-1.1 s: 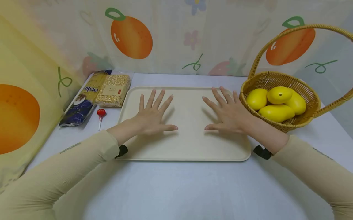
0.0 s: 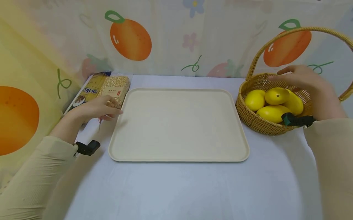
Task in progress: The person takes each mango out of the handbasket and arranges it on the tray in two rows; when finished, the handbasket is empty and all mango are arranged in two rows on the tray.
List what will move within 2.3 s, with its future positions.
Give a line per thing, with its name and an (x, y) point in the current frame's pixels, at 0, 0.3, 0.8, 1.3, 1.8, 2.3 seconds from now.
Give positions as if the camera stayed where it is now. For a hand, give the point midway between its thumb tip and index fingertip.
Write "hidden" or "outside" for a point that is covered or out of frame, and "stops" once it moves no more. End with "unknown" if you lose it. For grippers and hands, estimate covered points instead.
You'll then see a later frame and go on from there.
yellow mango: (277, 96) (277, 96) (277, 97) (277, 97) (277, 94) (271, 84)
left hand: (119, 108) (117, 117) (117, 119) stops
right hand: (270, 75) (271, 81) (270, 89) (269, 89) (272, 84) (265, 73)

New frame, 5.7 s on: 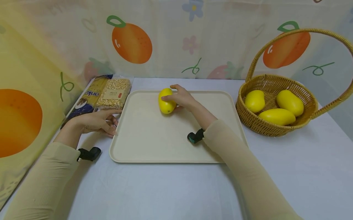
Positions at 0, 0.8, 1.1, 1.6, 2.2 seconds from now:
right hand: (163, 92) (167, 94) (169, 93) (174, 85) unknown

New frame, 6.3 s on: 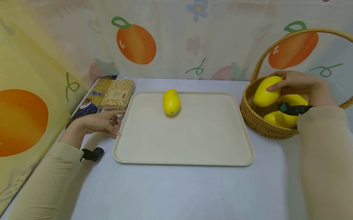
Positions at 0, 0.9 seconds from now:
yellow mango: (268, 91) (248, 79)
right hand: (262, 85) (243, 71)

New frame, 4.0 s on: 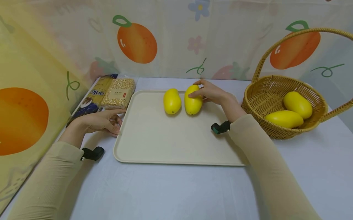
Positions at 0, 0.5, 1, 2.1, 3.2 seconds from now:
right hand: (188, 90) (189, 91) (189, 90) (195, 85) unknown

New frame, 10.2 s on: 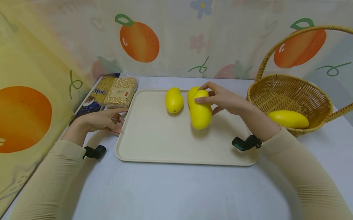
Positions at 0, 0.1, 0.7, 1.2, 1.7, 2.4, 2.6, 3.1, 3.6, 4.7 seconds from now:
yellow mango: (201, 110) (199, 112) (183, 124) (177, 128) (176, 132) stops
right hand: (195, 96) (191, 98) (175, 110) (171, 114) (169, 119) (167, 121) (167, 121) (167, 121) (167, 120) (175, 115)

